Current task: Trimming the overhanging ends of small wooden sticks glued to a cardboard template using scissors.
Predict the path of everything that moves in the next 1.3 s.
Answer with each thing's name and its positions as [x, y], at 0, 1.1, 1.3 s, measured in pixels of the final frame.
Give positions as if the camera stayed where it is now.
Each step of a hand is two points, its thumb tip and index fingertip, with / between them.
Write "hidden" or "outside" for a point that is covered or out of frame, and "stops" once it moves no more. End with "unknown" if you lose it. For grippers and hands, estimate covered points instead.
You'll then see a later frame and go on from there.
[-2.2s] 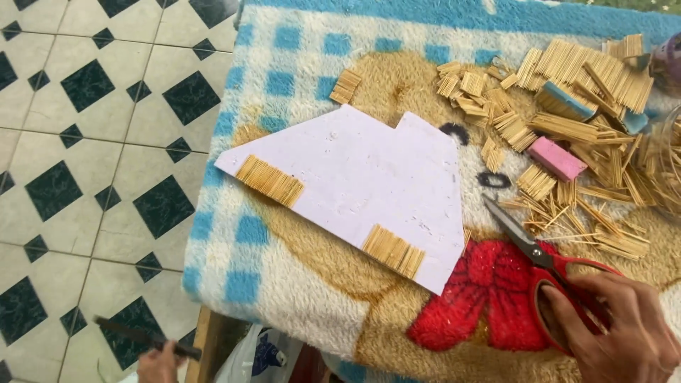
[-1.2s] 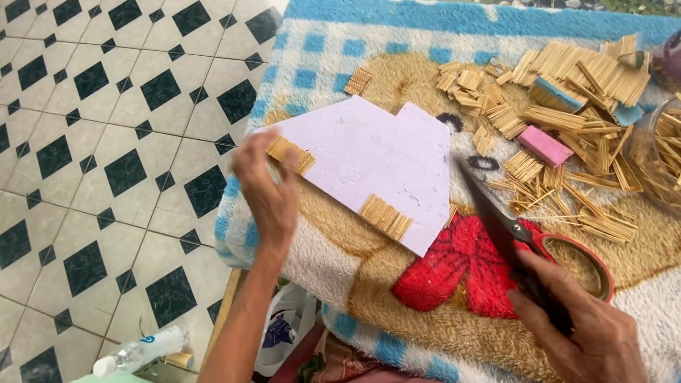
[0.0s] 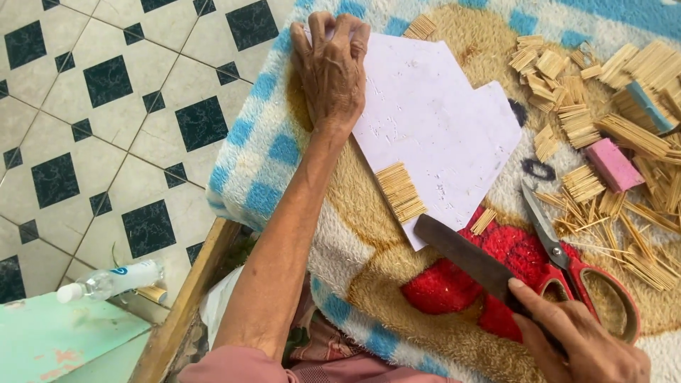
black-handled knife: [492, 278] [486, 291] [505, 295]
left hand: [364, 26]/[361, 31] [377, 30]/[361, 32] [379, 33]/[360, 31]
right hand: [528, 324]/[525, 287] [507, 352]/[515, 304] [525, 360]/[533, 318]

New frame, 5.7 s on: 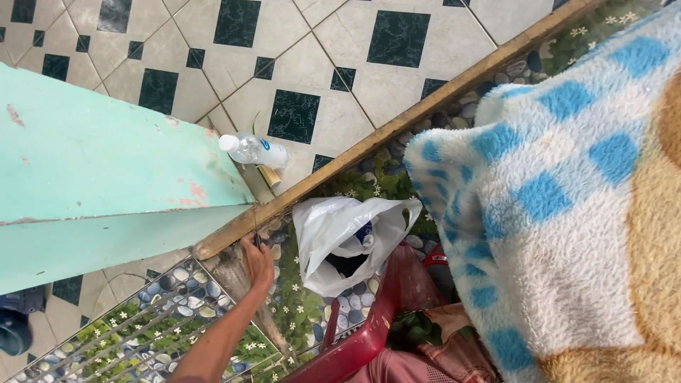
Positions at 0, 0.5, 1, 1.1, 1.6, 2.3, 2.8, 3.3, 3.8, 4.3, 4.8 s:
black-handled knife: [256, 234] [284, 184] [311, 205] [320, 212] [424, 295] stops
left hand: [263, 246]/[256, 237] [279, 193]/[275, 186] [408, 237]/[412, 231] [476, 243]/[488, 236] outside outside outside outside outside outside outside

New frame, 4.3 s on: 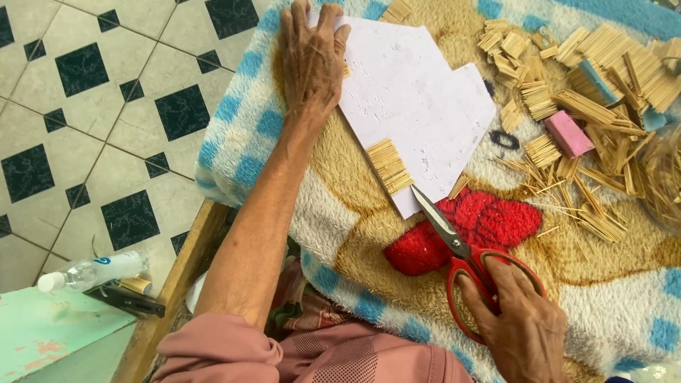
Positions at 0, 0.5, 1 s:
left hand: [344, 23]/[337, 13] [344, 25]/outside [348, 22]/outside

